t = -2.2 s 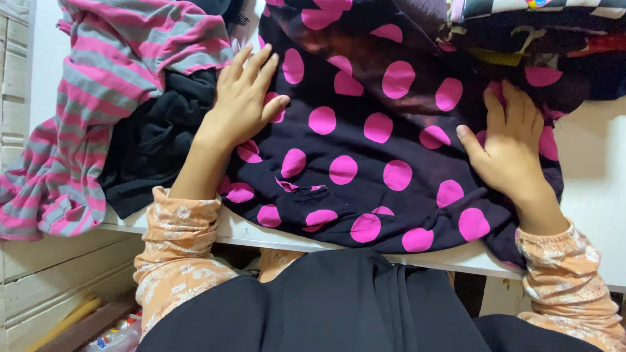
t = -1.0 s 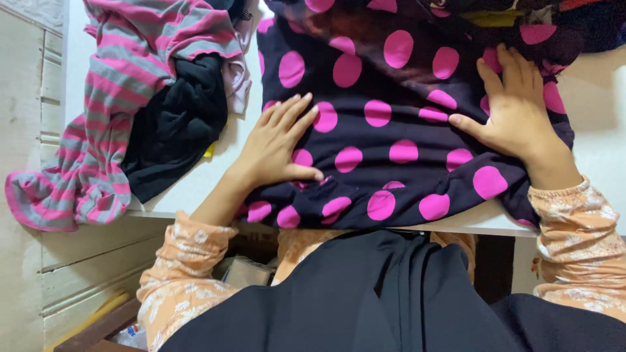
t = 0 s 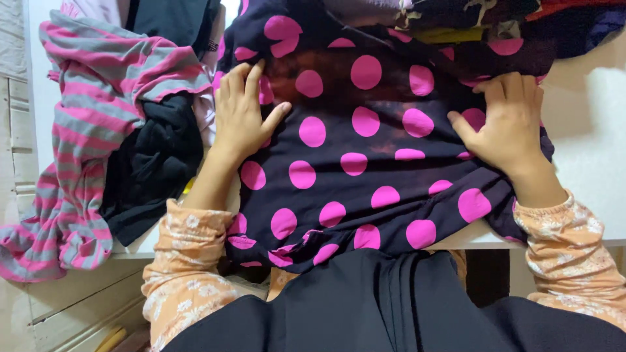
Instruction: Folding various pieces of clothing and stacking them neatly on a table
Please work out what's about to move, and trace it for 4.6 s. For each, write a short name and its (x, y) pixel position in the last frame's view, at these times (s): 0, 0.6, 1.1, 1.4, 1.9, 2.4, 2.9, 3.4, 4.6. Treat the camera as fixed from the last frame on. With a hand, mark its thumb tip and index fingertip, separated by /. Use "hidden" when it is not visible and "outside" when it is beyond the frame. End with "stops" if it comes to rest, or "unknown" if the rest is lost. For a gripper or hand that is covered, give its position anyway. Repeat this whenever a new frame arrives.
black shirt with pink polka dots: (377, 132) (377, 128) (373, 155) stops
left hand: (289, 105)/(261, 62) (281, 104)/(252, 62) (281, 98)/(255, 59) (281, 103)/(256, 64) (282, 104)/(256, 65) (278, 105)/(253, 67) (278, 109)/(255, 70) (277, 109)/(253, 71) (269, 177)/(259, 152)
right hand: (453, 116)/(478, 91) (449, 115)/(480, 75) (453, 112)/(481, 71) (455, 116)/(481, 74) (451, 119)/(482, 79) (448, 120)/(478, 81) (449, 122)/(478, 82) (453, 122)/(481, 81) (502, 195)/(528, 136)

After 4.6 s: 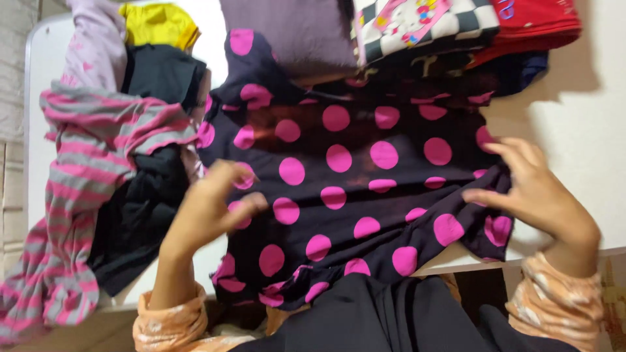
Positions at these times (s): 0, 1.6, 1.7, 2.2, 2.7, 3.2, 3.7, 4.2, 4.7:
black shirt with pink polka dots: (350, 174) (351, 170) (358, 158) (351, 161) (353, 158) (351, 163) (350, 166) (339, 165) (341, 154)
left hand: (263, 203)/(251, 181) (221, 222)/(234, 203) (208, 150)/(199, 119) (229, 245)/(207, 254) (208, 262)/(186, 258) (212, 277)/(193, 279) (209, 188)/(209, 185) (208, 156)/(207, 156) (213, 190)/(197, 169)

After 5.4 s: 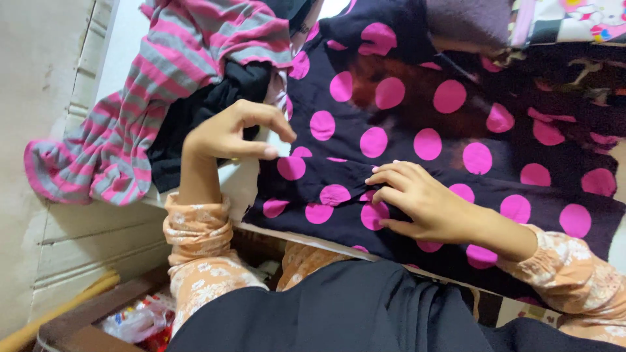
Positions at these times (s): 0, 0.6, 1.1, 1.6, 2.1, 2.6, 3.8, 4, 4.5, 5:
black shirt with pink polka dots: (430, 156) (441, 165) (450, 157) (445, 159) (472, 174) (447, 202) (472, 186) (474, 187) (475, 178) (470, 178)
left hand: (280, 155)/(291, 141) (325, 124)/(324, 117) outside outside (285, 98)/(287, 93) (308, 135)/(314, 124) (328, 67)/(314, 70) (340, 83)/(336, 80) (342, 171)/(348, 166) (336, 152)/(340, 134)
right hand: (381, 220)/(377, 203) (510, 164)/(518, 150) (601, 134)/outside (614, 130)/outside unknown

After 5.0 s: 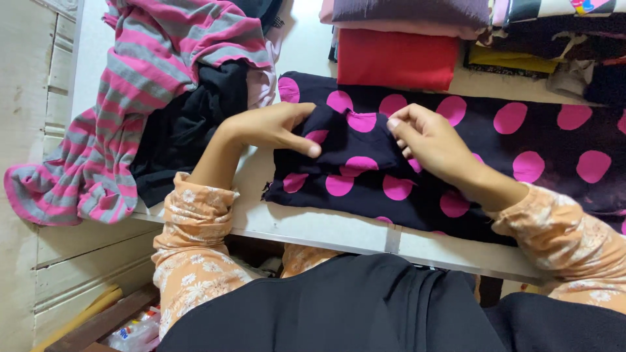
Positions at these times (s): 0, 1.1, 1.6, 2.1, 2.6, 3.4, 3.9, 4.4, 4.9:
black shirt with pink polka dots: (450, 164) (461, 165) (421, 155) (412, 153) (420, 161) (428, 179) (411, 176) (412, 172) (415, 187)
left hand: (314, 148)/(317, 128) (388, 159)/(390, 147) (446, 183)/(454, 146) (433, 196)/(435, 152) (417, 217)/(417, 156) (409, 187)/(407, 153) (376, 197)/(352, 142) (373, 196)/(348, 156) (395, 203)/(384, 179)
right hand: (390, 126)/(388, 122) (620, 207)/outside (452, 224)/(473, 184) (507, 175)/(533, 159) (532, 172)/(541, 172) (468, 204)/(468, 172) (392, 205)/(411, 161) (451, 181)/(478, 169) (441, 206)/(481, 167)

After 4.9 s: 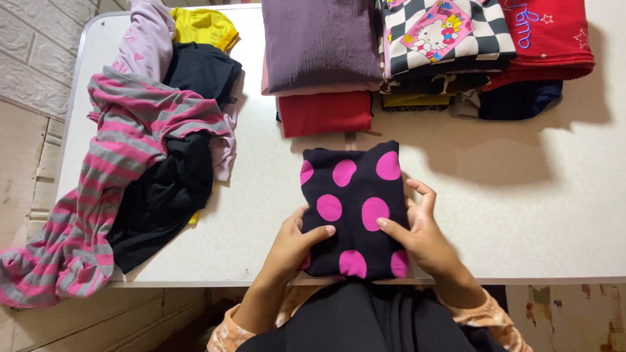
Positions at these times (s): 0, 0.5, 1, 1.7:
black shirt with pink polka dots: (354, 210) (409, 207) (409, 229) hidden
left hand: (339, 227)/(330, 209) (356, 239)/(387, 229) (341, 251)/(370, 215) unknown
right hand: (379, 223)/(405, 186) (437, 223)/(459, 156) (451, 220)/(454, 171) unknown

